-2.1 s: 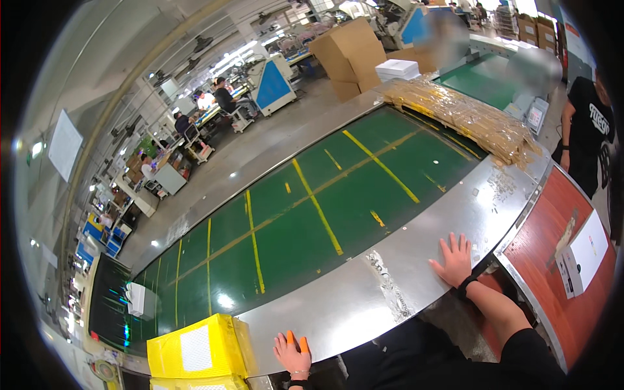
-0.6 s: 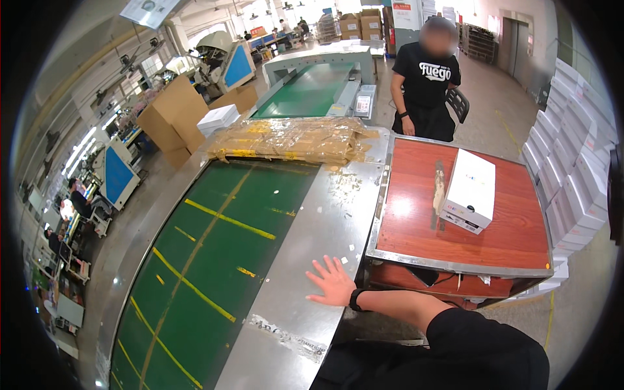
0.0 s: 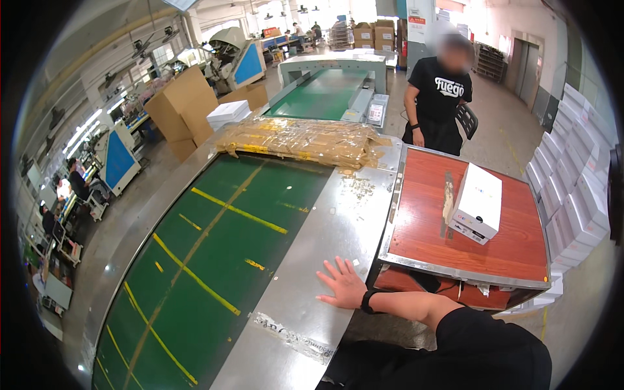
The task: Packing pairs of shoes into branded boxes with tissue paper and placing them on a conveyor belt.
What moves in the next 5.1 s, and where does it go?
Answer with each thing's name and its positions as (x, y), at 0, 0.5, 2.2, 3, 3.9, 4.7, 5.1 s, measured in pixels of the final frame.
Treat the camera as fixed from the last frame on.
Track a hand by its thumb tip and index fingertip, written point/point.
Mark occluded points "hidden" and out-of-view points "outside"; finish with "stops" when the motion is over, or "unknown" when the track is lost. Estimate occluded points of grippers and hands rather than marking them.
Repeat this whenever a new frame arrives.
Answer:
right hand: (321, 298)/(321, 272) (331, 296)/(329, 271) (313, 311)/(312, 284) (311, 315)/(309, 289) unknown

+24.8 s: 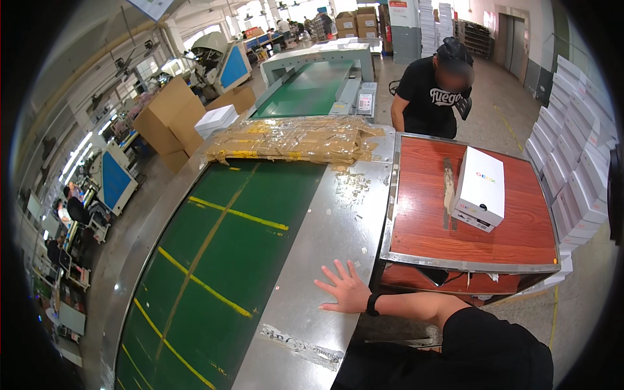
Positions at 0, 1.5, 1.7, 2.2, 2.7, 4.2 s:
right hand: (323, 307)/(318, 281) (381, 263)/(385, 241) (396, 274)/(398, 247) (348, 327)/(338, 309) (316, 324)/(305, 304) (321, 322)/(311, 305)

